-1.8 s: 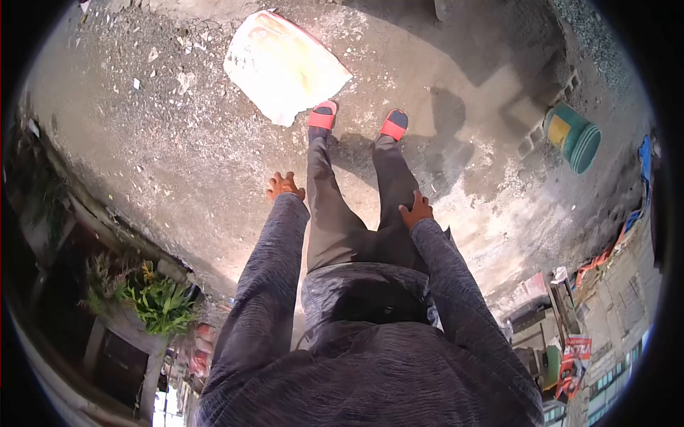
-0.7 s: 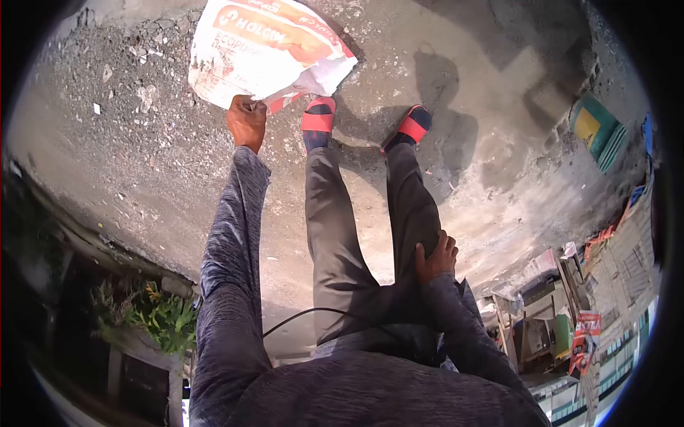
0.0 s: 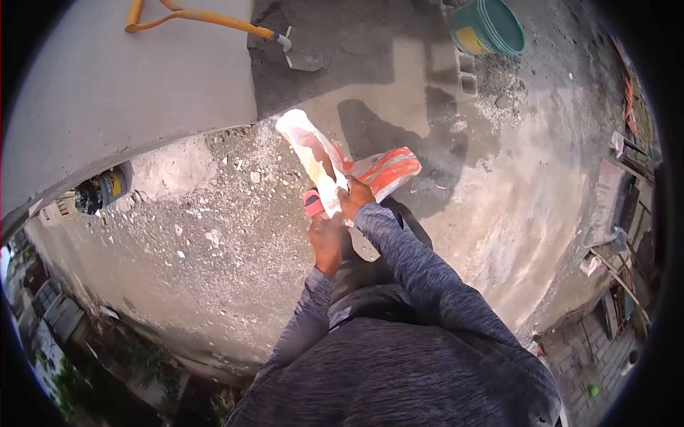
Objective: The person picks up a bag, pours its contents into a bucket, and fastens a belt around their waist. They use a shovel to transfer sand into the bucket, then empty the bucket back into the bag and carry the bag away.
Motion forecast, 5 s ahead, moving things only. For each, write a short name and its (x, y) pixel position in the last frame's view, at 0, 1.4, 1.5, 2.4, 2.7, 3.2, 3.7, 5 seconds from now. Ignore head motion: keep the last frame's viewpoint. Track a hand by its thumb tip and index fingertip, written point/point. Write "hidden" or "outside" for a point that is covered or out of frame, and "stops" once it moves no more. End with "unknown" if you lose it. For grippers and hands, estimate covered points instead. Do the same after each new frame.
white and orange cement bag: (342, 169) (386, 19) (387, 26) (396, 52) (394, 47) (392, 56) (380, 64) (371, 62)
green plastic bucket with yellow label: (486, 29) (486, 29) (486, 29) (479, 48) (482, 82) (458, 110) (448, 121) (433, 114)
left hand: (339, 214)/(337, 212) (370, 21)/(372, 20) (377, 34)/(377, 32) (412, 46)/(406, 46) (417, 43)/(414, 42) (422, 61)/(419, 63) (420, 71)/(419, 73) (411, 69)/(408, 72)
right hand: (339, 189)/(348, 176) (436, 27)/(435, 22) (439, 29)/(437, 23) (492, 40)/(499, 42) (517, 93)/(511, 102) (498, 127)/(488, 135) (485, 145)/(475, 152) (471, 142)/(458, 147)

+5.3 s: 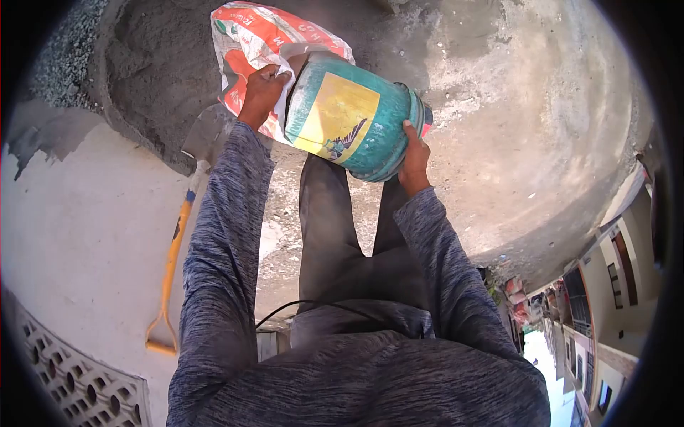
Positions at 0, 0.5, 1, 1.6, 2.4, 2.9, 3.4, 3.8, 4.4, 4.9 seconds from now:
white and orange cement bag: (267, 51) (281, 65) (318, 53) (280, 55) (304, 54) stops
green plastic bucket with yellow label: (353, 117) (351, 98) (356, 54) (301, 29) (363, 62) stops
left hand: (289, 73)/(288, 72) (314, 114)/(311, 114) (346, 147)/(343, 133) (314, 110)/(314, 97) (299, 178)/(298, 171) (289, 258)/(293, 257) (352, 341)/(350, 320) (370, 386)/(371, 361) (364, 399)/(358, 380) (379, 396)/(366, 375)
right hand: (407, 121)/(401, 126) (341, 93)/(340, 93) (304, 119)/(322, 116) (283, 100)/(299, 85) (359, 144)/(368, 122) (450, 279)/(454, 273) (398, 314)/(395, 302) (424, 398)/(427, 379) (419, 400)/(430, 382) (415, 399)/(430, 381)

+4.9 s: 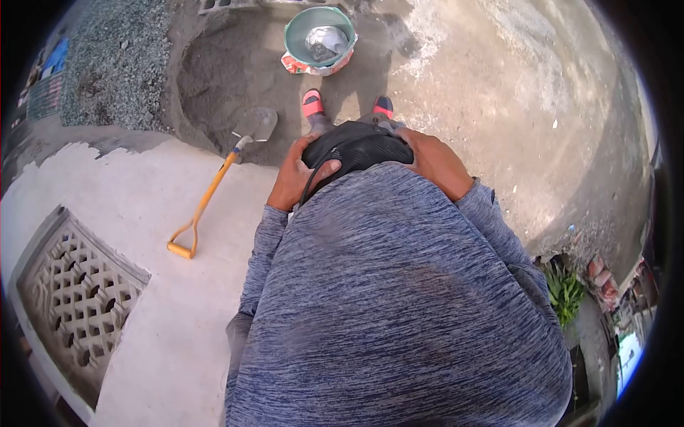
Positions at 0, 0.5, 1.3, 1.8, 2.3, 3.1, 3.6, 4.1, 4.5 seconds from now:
left hand: (339, 167)/(317, 137) (326, 140)/(335, 135) (298, 183)/(304, 170) (271, 238)/(276, 219) (261, 192)/(284, 185) (264, 246)/(283, 227) (295, 250)/(310, 241) (283, 237)/(293, 231) (285, 225)/(292, 220)
right hand: (391, 164)/(401, 138) (400, 175)/(407, 147) (371, 180)/(376, 176) (300, 204)/(302, 192) (306, 209)/(300, 194) (295, 208)/(298, 197) (327, 183)/(331, 167) (377, 195)/(392, 178) (387, 139)/(398, 139)

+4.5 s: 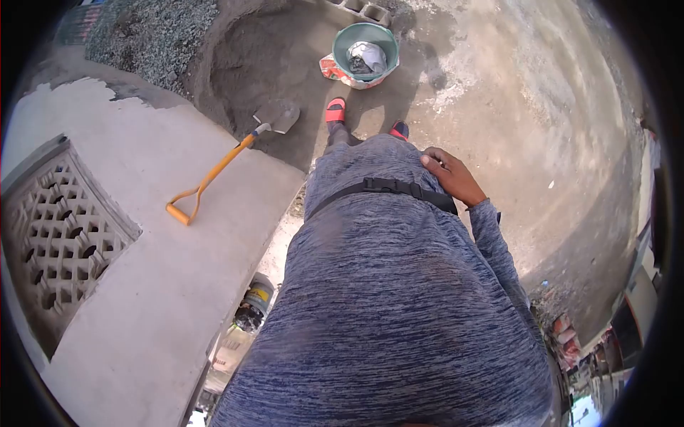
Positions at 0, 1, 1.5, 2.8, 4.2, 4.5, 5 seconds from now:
left hand: (302, 215)/(306, 212) (305, 158)/(300, 161) (317, 188)/(316, 196) (346, 154)/(343, 153) (350, 191)/(351, 192) (364, 239)/(360, 239) (367, 267)/(369, 259)
right hand: (424, 161)/(430, 164) (392, 164)/(386, 164) (409, 167)/(412, 169) (411, 172)/(407, 164) (431, 214)/(426, 207) (446, 231)/(440, 221) (467, 246)/(462, 240)

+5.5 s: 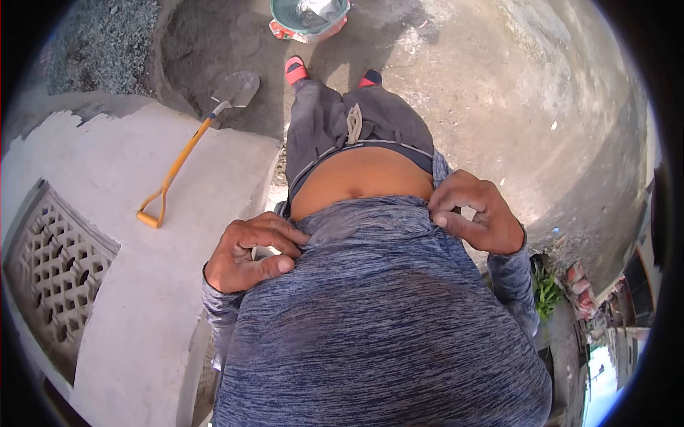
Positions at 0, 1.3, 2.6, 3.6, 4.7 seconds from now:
left hand: (295, 270)/(296, 255) (402, 242)/(392, 194) (353, 225)/(339, 186) (336, 269)/(326, 233) (354, 198)/(355, 179)
right hand: (440, 221)/(438, 211) (405, 152)/(405, 144) (386, 158)/(388, 150) (316, 149)/(321, 144) (393, 161)/(396, 152)

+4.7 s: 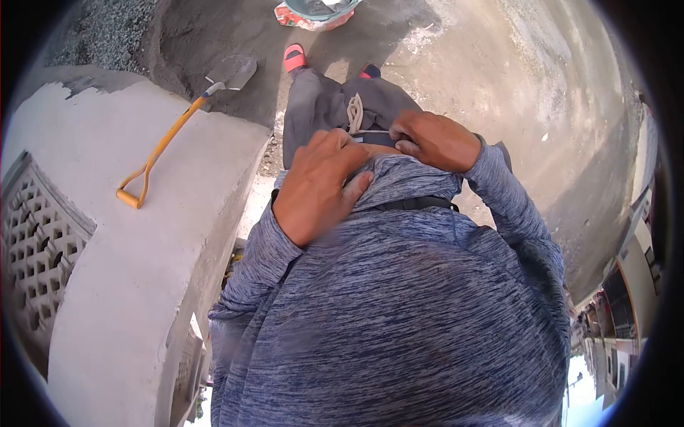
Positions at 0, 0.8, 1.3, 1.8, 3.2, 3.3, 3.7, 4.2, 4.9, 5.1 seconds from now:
shovel with yellow handle: (175, 127) (175, 127) (175, 127) (175, 127) (175, 127) (175, 127) (178, 137) (195, 109) (192, 38) (223, 30)
left hand: (362, 177)/(365, 157) (403, 212)/(404, 191) (430, 189)/(409, 143) (430, 170)/(403, 134) (199, 102)/(201, 102) (193, 105)/(197, 106) (163, 162)/(173, 147) (188, 102)/(197, 100) (194, 32)/(198, 37) (199, 20)/(203, 24)
right hand: (402, 145)/(405, 137) (409, 118)/(406, 114) (403, 118)/(400, 115) (398, 117)/(395, 113) (251, 57)/(273, 58) (225, 52)/(245, 50) (156, 105)/(170, 99) (152, 121)/(164, 136) outside/(220, 19) (370, 40)/(335, 58)

